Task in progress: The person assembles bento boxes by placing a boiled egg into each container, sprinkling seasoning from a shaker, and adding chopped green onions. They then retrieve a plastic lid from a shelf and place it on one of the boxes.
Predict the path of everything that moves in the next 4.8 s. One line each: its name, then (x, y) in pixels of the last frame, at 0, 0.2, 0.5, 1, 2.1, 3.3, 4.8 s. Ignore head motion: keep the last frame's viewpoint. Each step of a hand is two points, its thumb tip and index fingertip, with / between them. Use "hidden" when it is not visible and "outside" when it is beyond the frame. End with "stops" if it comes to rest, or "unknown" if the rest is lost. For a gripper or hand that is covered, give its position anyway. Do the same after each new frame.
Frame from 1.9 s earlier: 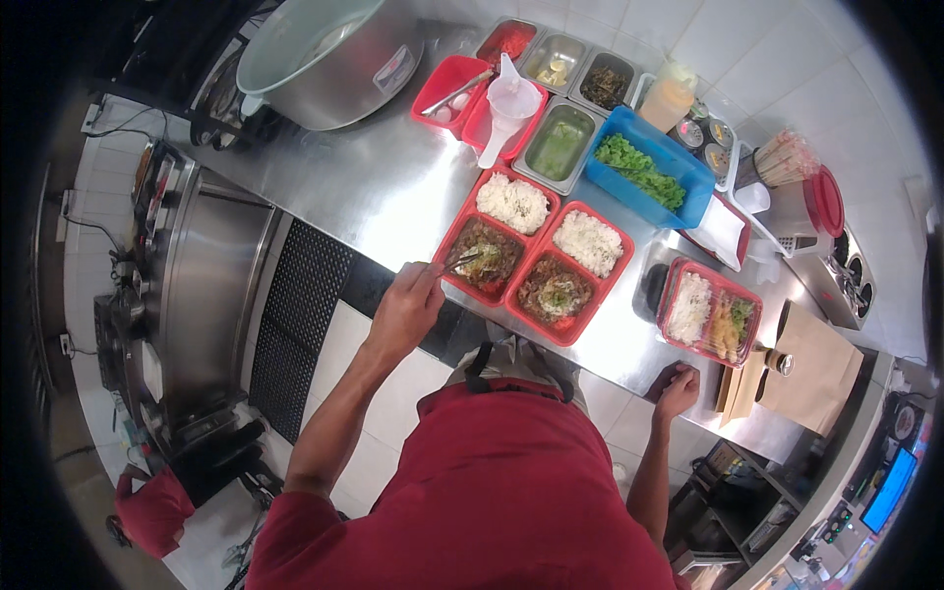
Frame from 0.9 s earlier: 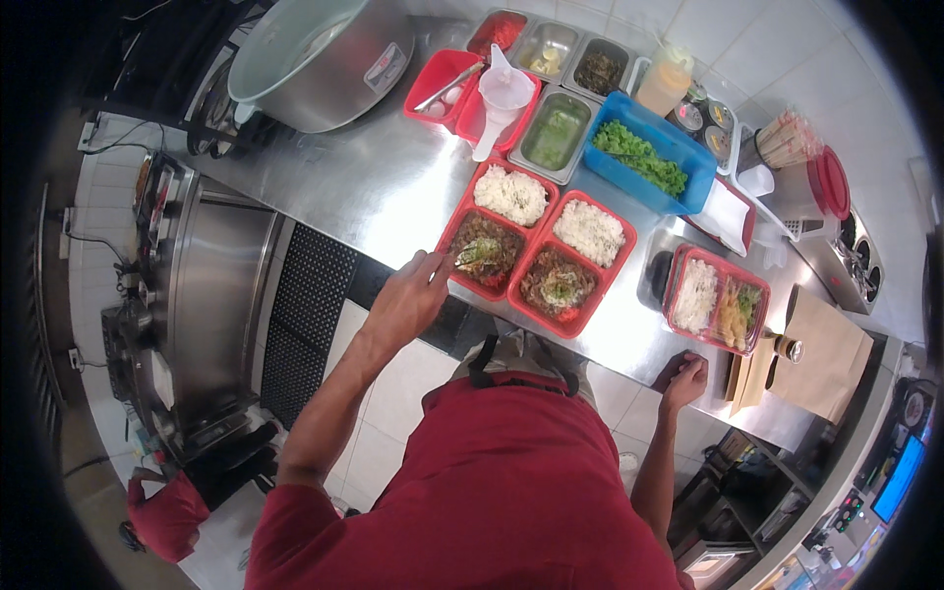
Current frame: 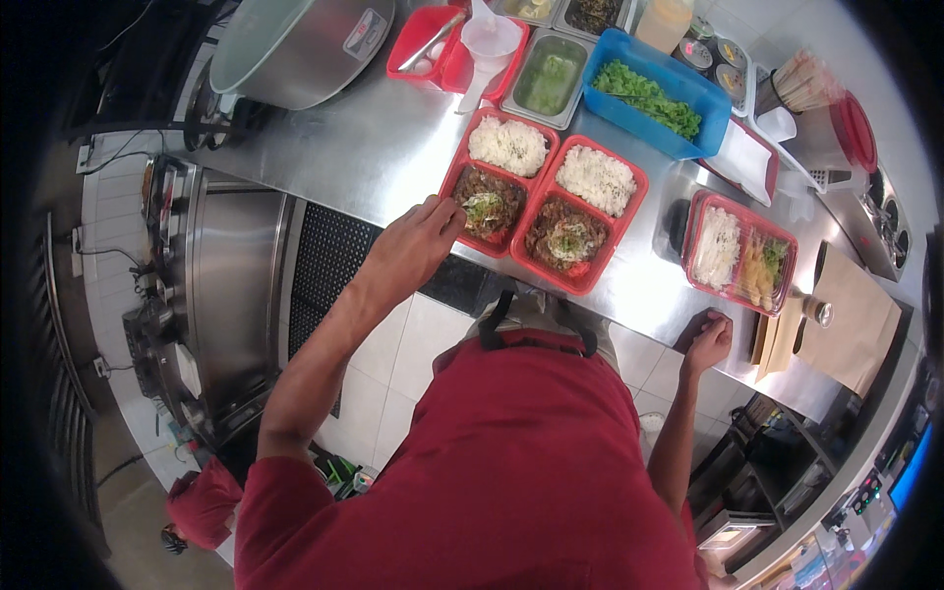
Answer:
small metal tongs: (468, 211) (466, 210) (465, 210) hidden (545, 85) hidden hidden
left hand: (438, 241)/(458, 215) (438, 240)/(459, 215) (440, 239)/(461, 212) (429, 197)/(440, 161) (452, 254)/(456, 253) (551, 399)/(553, 380) (414, 227)/(411, 201)
right hand: (721, 318)/(708, 317) (722, 317)/(709, 316) (722, 317)/(708, 315) (720, 318)/(707, 316) (680, 343)/(677, 345) (701, 403)/(703, 388) (614, 184)/(625, 164)

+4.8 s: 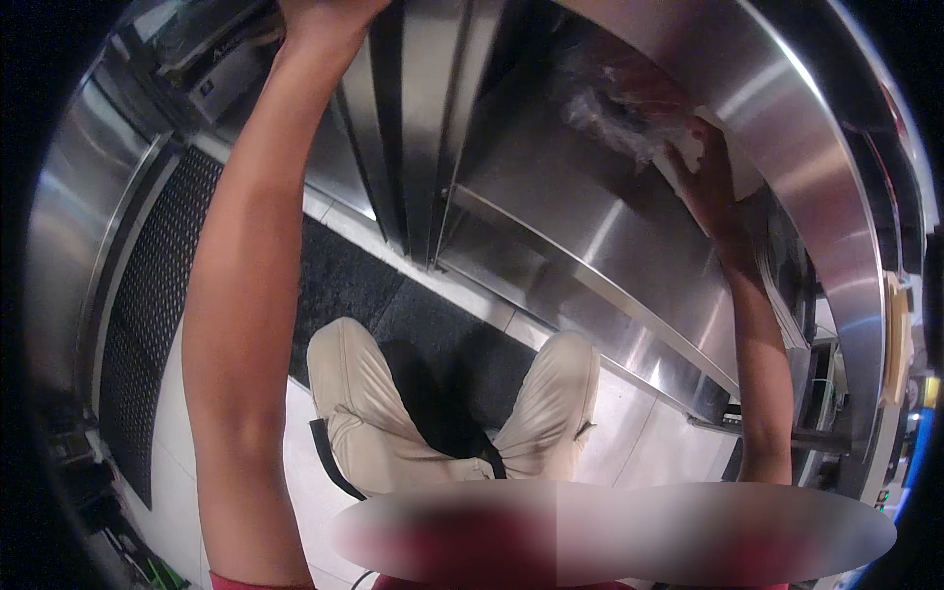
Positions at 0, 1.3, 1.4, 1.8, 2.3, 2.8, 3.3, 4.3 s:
stack of red bento trays in plastic wrap: (631, 86) (621, 137) (607, 137) (585, 131) (596, 125) (605, 122) (631, 133) (588, 94)
right hand: (666, 147)/(681, 122) (673, 162)/(675, 146) (681, 154)/(688, 139) (653, 165)/(663, 150) unknown

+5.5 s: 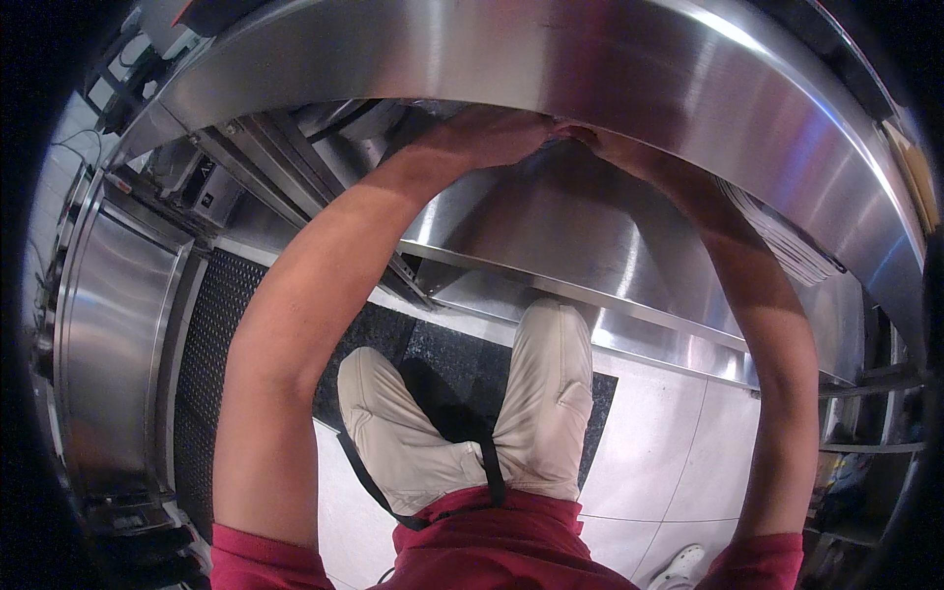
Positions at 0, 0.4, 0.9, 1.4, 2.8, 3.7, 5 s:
left hand: (568, 123)/(569, 106) (566, 121)/(572, 109) (536, 118)/(552, 112) (530, 119)/(544, 112) (562, 112)/(555, 108) (543, 114)/(537, 106) (545, 126)/(542, 118)

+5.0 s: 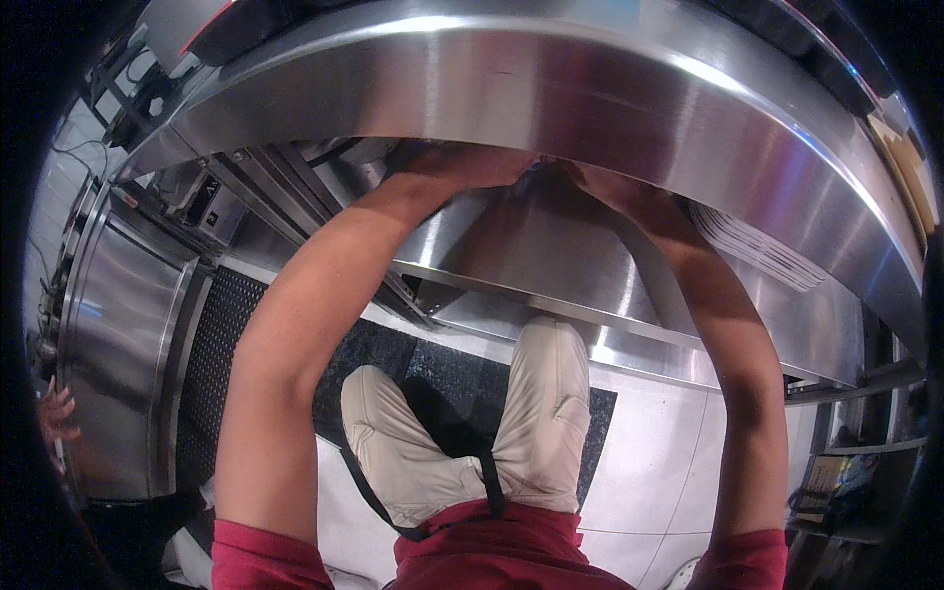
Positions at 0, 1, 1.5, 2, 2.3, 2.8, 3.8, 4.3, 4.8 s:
stack of clear plastic lids in wrap: hidden (539, 220) (539, 282) (545, 286) (547, 284) (542, 279) hidden hidden hidden
left hand: (534, 148)/(531, 141) (520, 223)/(522, 214) (511, 293)/(508, 284) (506, 295)/(502, 287) (505, 290)/(514, 279) (518, 289)/(510, 278) (534, 289)/(535, 273) (539, 290)/(533, 272) (538, 288)/(533, 265)
right hand: (557, 151)/(561, 132) (545, 219)/(544, 206) (546, 290)/(550, 275) (548, 294)/(554, 275) (552, 290)/(555, 274) (561, 285)/(568, 261) (567, 280)/(550, 268) (570, 278)/(550, 264) (561, 275)/(550, 260)

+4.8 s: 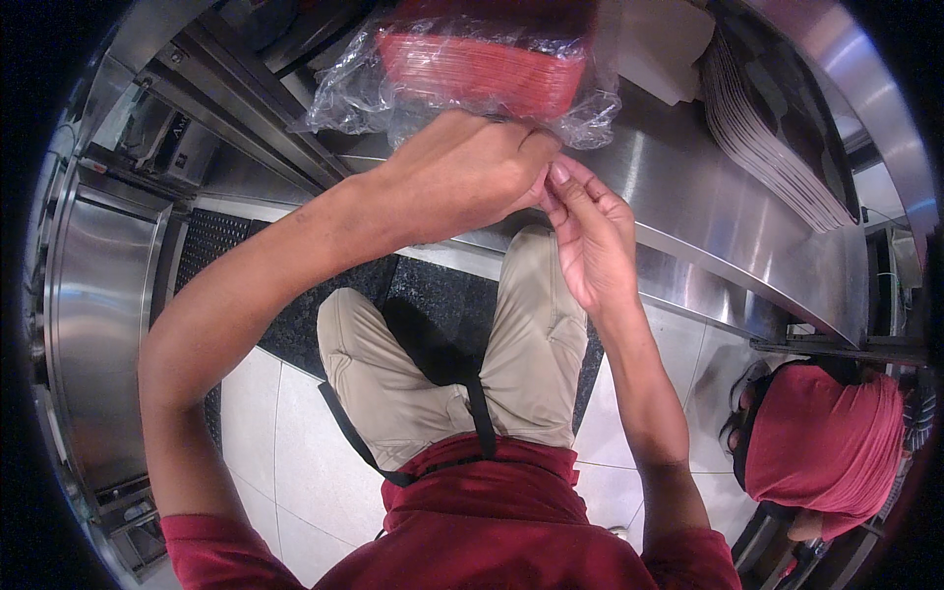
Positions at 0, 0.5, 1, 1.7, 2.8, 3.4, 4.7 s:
stack of red bento trays in plastic wrap: (487, 50) (488, 43) (485, 33) (483, 40) (478, 14) (483, 24) (483, 24)
stack of clear plastic lids in wrap: hidden hidden (525, 164) (519, 159) (508, 115) (502, 106) (496, 99)
left hand: (537, 184)/(531, 156) (539, 173)/(535, 139) (517, 152)/(518, 136) (497, 142)/(527, 119) (494, 112)/(507, 83) (485, 114)/(476, 84) (520, 130)/(528, 117)
right hand: (563, 172)/(550, 156) (562, 146)/(536, 149) (559, 134)/(535, 139) (556, 130)/(560, 116) (548, 99)/(559, 90) (723, 72)/(730, 49) (577, 133)/(561, 118)

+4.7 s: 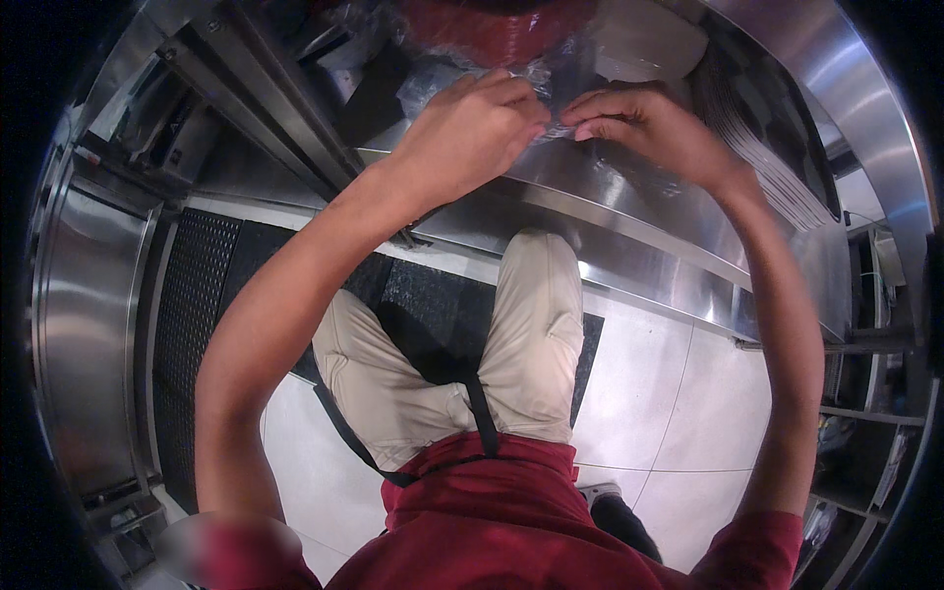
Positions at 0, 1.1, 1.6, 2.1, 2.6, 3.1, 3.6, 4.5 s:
stack of clear plastic lids in wrap: (509, 100) (495, 96) (492, 88) (561, 104) (574, 105) stops
left hand: (531, 130)/(538, 118) (548, 127)/(551, 117) (554, 130)/(546, 121) (529, 127)/(533, 120) (532, 124)/(534, 120) (548, 132)/(541, 120) stops

